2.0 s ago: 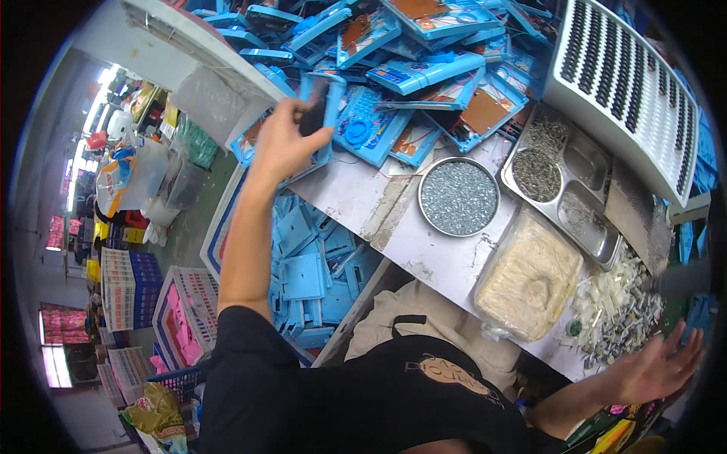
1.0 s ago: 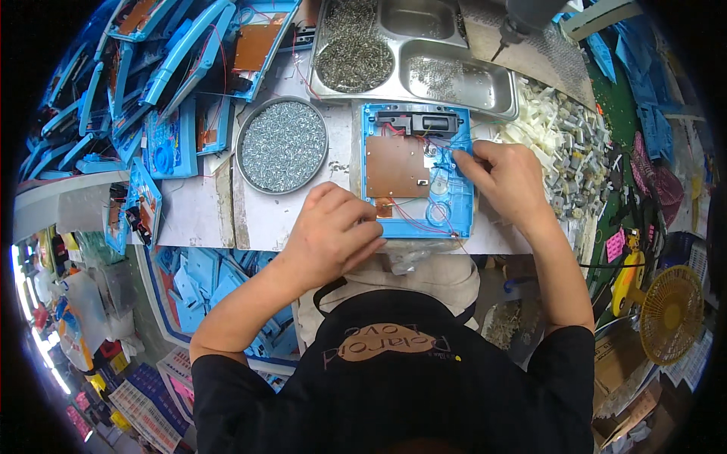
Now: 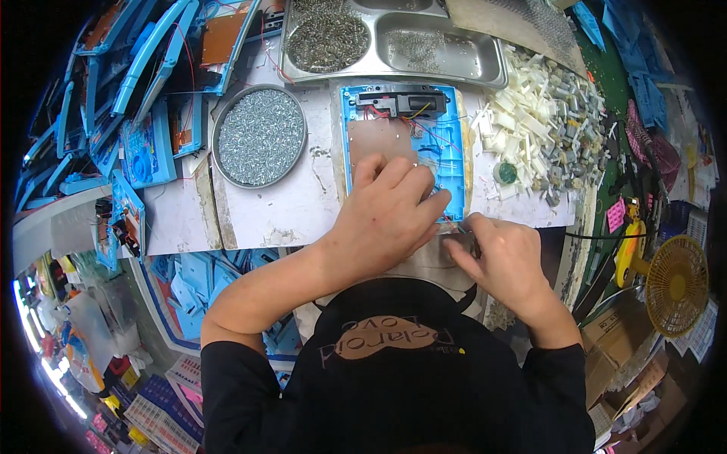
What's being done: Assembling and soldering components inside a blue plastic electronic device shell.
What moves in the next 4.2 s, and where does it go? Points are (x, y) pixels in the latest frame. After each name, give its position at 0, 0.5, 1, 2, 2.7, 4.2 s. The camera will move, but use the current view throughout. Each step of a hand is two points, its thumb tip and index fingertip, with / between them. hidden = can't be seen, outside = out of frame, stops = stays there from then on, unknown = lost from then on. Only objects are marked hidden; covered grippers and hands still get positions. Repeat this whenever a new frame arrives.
left hand: (428, 226)/(450, 197) (389, 242)/(396, 232) (353, 290)/(355, 281) (359, 237)/(361, 227) (359, 238)/(363, 221) (441, 40)/(439, 27)
right hand: (455, 241)/(474, 237) (419, 235)/(414, 202) (377, 235)/(374, 208) unknown

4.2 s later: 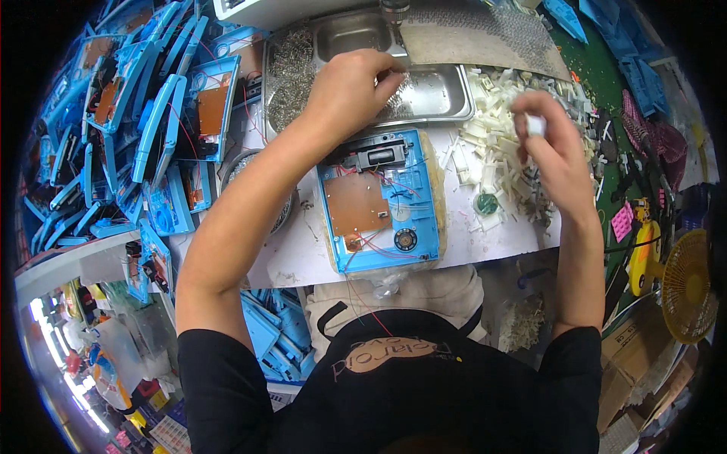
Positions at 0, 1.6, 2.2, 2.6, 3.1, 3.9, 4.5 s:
white plastic plunger button: (534, 125) (465, 83) (452, 168) (436, 242) (470, 267) (470, 264) (442, 213)
small metal spring: hidden hidden (408, 267) (417, 264) (445, 279) (439, 267) (415, 209)
left hand: (402, 81)/(400, 67) (405, 68)/(391, 101) (399, 271)/(403, 270) (405, 266)/(424, 261) (390, 221)/(397, 194) (416, 203)/(418, 199) (374, 208)/(373, 200)
right hand: (516, 132)/(507, 121) (438, 88)/(446, 71) (438, 241)/(446, 215) (408, 229)/(418, 217) (474, 282)/(455, 253) (480, 275)/(474, 249) (463, 224)/(461, 204)

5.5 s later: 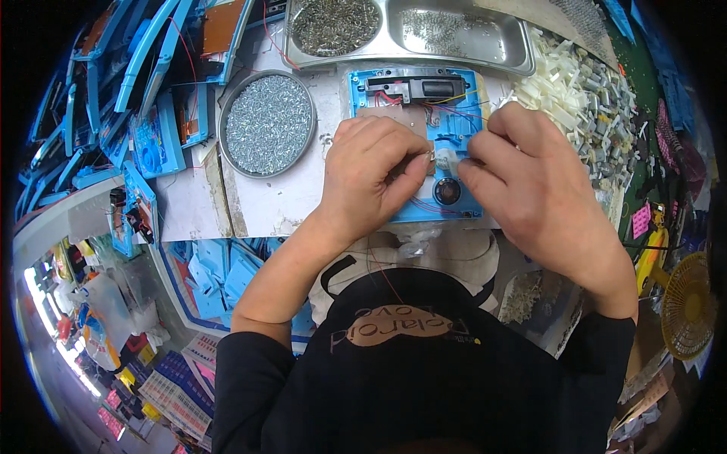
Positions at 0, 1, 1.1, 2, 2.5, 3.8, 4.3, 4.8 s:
left hand: (420, 163)/(421, 155) (420, 164)/(420, 155) (420, 164)/(419, 155) (411, 162)/(412, 154) (393, 160)/(394, 156) (404, 163)/(403, 157) (395, 167)/(401, 163) (432, 179)/(441, 154)
right hand: (489, 188)/(475, 165) (490, 173)/(481, 150) (490, 173)/(481, 150) (486, 177)/(474, 147) (474, 173)/(474, 153) (463, 178)/(466, 158) (574, 186)/(581, 168) (585, 138)/(597, 123)

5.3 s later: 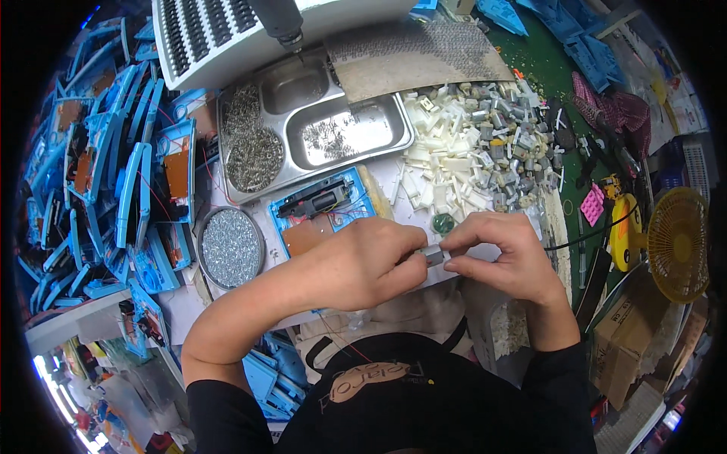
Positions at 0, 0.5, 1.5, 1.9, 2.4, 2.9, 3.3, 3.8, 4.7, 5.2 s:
small silver motor: (434, 255) (506, 199) (457, 219) (449, 220) (381, 266) (383, 272) (377, 283) (374, 285) (383, 208) (365, 212)
left hand: (422, 266)/(404, 264) (471, 89)/(454, 88) (487, 57)/(490, 46) (357, 290)/(363, 284) (376, 287)/(362, 260) (374, 290)/(362, 268) (363, 292)/(356, 282) (357, 295)/(353, 291) (320, 254)/(320, 241) (325, 264)/(324, 245)
right hand: (448, 271)/(450, 247) (519, 205)/(518, 203) (466, 230)/(452, 201) (460, 223)/(442, 201) (388, 284)/(371, 244) (387, 284)/(376, 243) (383, 296)/(373, 276) (387, 295)/(374, 282) (392, 222)/(386, 197) (378, 216)/(371, 199)

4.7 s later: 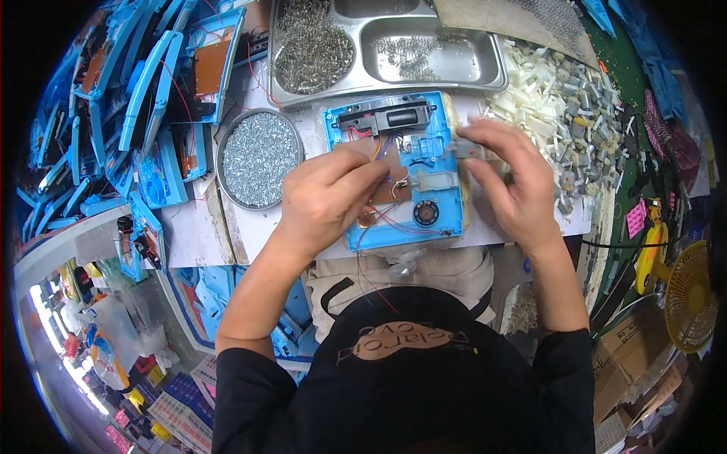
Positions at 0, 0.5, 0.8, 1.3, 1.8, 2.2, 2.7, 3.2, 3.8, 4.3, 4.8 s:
small silver motor: (463, 149) (438, 147) hidden hidden hidden (433, 149) (438, 149) stops
black-handled soldering iron: hidden hidden hidden hidden hidden hidden hidden hidden (677, 210) (534, 215) (531, 216)
left hand: (374, 183)/(380, 167) (376, 196)/(384, 174) (376, 197)/(382, 174) (368, 195)/(371, 173) (415, 144)/(418, 134) (413, 148)/(418, 139) (423, 148)/(424, 141) (413, 153)/(408, 148) (424, 159)/(419, 150) (425, 160)/(423, 146) unknown
right hand: (467, 166)/(470, 137) (450, 156)/(449, 135) (404, 157)/(400, 139) (411, 149)/(413, 136) (438, 144)/(443, 131) (451, 151)/(458, 139) (449, 151)/(458, 142) (541, 150)/(547, 148) (679, 241)/(677, 227) (504, 217)/(526, 201) (497, 213)/(518, 197)

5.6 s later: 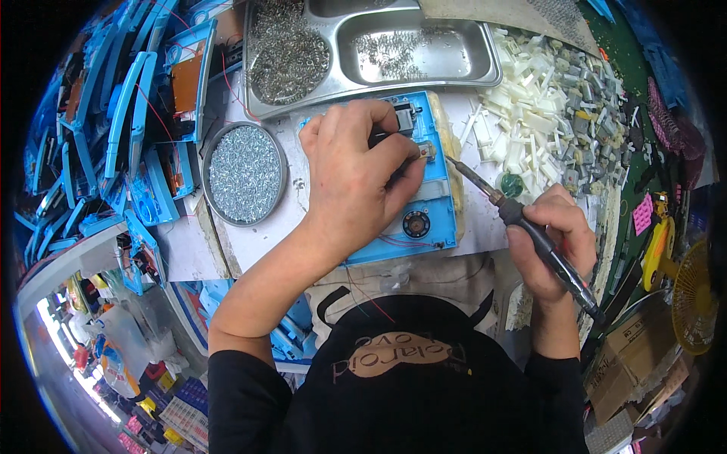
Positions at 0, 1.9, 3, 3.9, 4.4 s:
black-handled soldering iron: (536, 236) (526, 222) (552, 215) (557, 204) (553, 204)
left hand: (412, 166)/(407, 155) (408, 165)/(411, 153) (350, 208)/(344, 140) (388, 184)/(403, 172) (372, 171)/(380, 158)
right hand: (503, 229)/(529, 210) (490, 211)/(517, 191) (519, 203)/(545, 186) (530, 192)/(555, 175) (524, 191)/(549, 172)

